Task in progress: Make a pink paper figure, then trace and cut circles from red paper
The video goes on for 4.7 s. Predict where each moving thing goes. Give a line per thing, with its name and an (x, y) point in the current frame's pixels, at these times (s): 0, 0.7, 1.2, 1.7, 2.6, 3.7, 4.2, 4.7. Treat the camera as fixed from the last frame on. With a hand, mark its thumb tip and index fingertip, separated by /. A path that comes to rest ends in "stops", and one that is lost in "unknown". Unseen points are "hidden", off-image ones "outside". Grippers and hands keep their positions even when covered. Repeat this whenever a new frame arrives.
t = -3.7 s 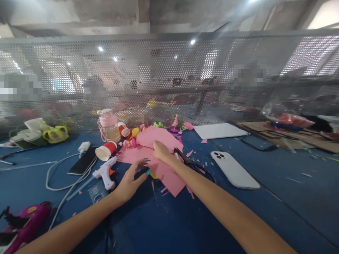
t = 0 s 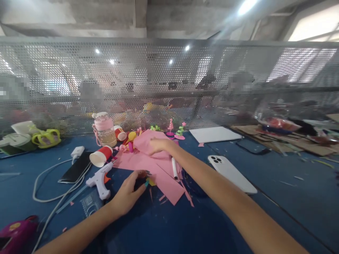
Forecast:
red paper sheet: hidden (146, 150) (146, 150) (146, 150) (144, 154) (147, 144) hidden (147, 226)
pink paper sheet: (154, 142) (158, 141) (161, 133) (156, 138) (164, 145) stops
left hand: (146, 183)/(148, 174) (145, 185)/(148, 176) (145, 187)/(148, 175) (148, 197)/(153, 176) (110, 179)/(119, 172) (127, 177)/(124, 160) (107, 157)/(100, 147) unknown
right hand: (147, 156)/(149, 149) (148, 147)/(149, 145) (157, 136)/(154, 136) (154, 144)/(148, 141) (152, 148)/(144, 149) (157, 125)/(159, 130) (161, 128)/(168, 136) outside/(143, 227)

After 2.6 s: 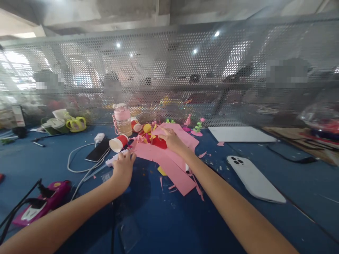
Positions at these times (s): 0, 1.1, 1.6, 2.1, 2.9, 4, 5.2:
red paper sheet: (158, 142) (162, 130) hidden (157, 197) (162, 180) (157, 206) (157, 211)
red and white paper cup: (118, 143) (118, 143) (119, 141) (117, 137) (114, 131) (142, 147) (144, 142)
left hand: (125, 161)/(133, 156) (140, 161)/(138, 146) (123, 141)/(118, 133) unknown
right hand: (165, 139)/(157, 139) (173, 115)/(175, 121) (178, 115)/(184, 124) (150, 232)/(152, 203) (164, 189)/(162, 167) (152, 236)/(151, 192) (168, 215)/(159, 196)

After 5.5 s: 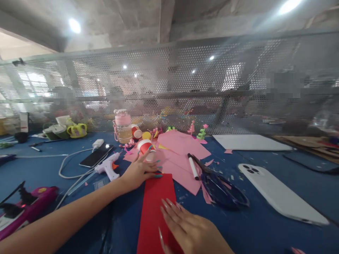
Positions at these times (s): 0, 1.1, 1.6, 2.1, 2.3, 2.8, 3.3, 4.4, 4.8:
red paper sheet: (158, 212) (160, 215) (159, 215) (160, 212) (160, 212) (162, 212) (165, 218) (164, 216) (173, 217)
left hand: (156, 175)/(162, 170) (151, 170)/(163, 173) (152, 172)/(161, 172) (149, 171)/(159, 171) (151, 170)/(159, 166) (158, 185)/(156, 162) (158, 179)/(153, 159) (160, 178)/(162, 167) (161, 181)/(163, 168)
right hand: (173, 231)/(159, 212) (175, 238)/(163, 214) (174, 246)/(160, 211) (172, 249)/(161, 213) (173, 240)/(161, 211) (180, 192)/(180, 175) (157, 172)/(158, 170) (163, 173)/(161, 171) (165, 171)/(162, 170)

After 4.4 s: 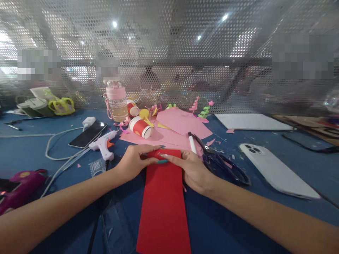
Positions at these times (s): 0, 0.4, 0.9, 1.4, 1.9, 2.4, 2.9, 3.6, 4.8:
red paper sheet: (164, 198) (174, 198) (176, 197) (176, 196) (176, 197) (175, 198) (176, 199) (174, 199) (171, 200)
left hand: (158, 159)/(160, 147) (160, 163)/(162, 149) (157, 160)/(159, 143) (159, 163)/(160, 145) (159, 159)/(160, 147) (146, 144)/(149, 151) (152, 152)/(149, 160) (144, 143)/(144, 152) (144, 142)/(146, 149)
right hand: (165, 155)/(161, 153) (166, 153)/(163, 152) (165, 157)/(163, 153) (165, 156)/(162, 154) (171, 147)/(165, 150) (170, 149)/(167, 155) (169, 148)/(169, 161) (169, 148)/(177, 164) (170, 147)/(178, 164)

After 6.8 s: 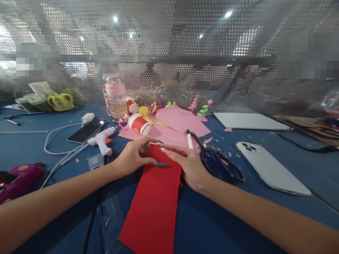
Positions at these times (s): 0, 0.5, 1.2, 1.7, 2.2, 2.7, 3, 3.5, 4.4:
right hand: (164, 150)/(160, 145) (164, 152)/(162, 146) (164, 152)/(160, 146) (164, 156)/(161, 146) (164, 152)/(161, 146) (164, 155)/(161, 146) (163, 160)/(160, 146) (164, 155)/(162, 146) (164, 154)/(161, 146)

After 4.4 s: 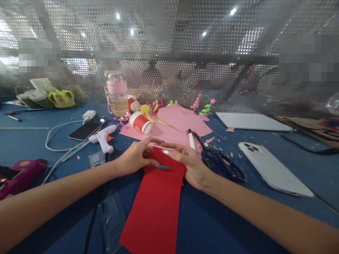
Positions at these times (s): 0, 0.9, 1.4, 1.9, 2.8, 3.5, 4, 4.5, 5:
red paper sheet: (158, 196) (158, 197) (157, 197) (158, 197) (157, 195) (158, 194) (152, 192) (163, 182) (167, 188)
left hand: (161, 164)/(161, 146) (161, 164)/(161, 145) (161, 164)/(161, 145) (161, 163)/(161, 145) (161, 160)/(161, 144) (161, 160)/(161, 145) (155, 150)/(158, 142) (151, 153)/(149, 153) (150, 154)/(146, 156)
right hand: (166, 153)/(162, 145) (166, 152)/(163, 145) (167, 154)/(163, 144) (166, 155)/(163, 145) (165, 148)/(162, 144) (165, 149)/(163, 145) (168, 144)/(161, 143) (156, 144)/(155, 151) (150, 145)/(154, 150)

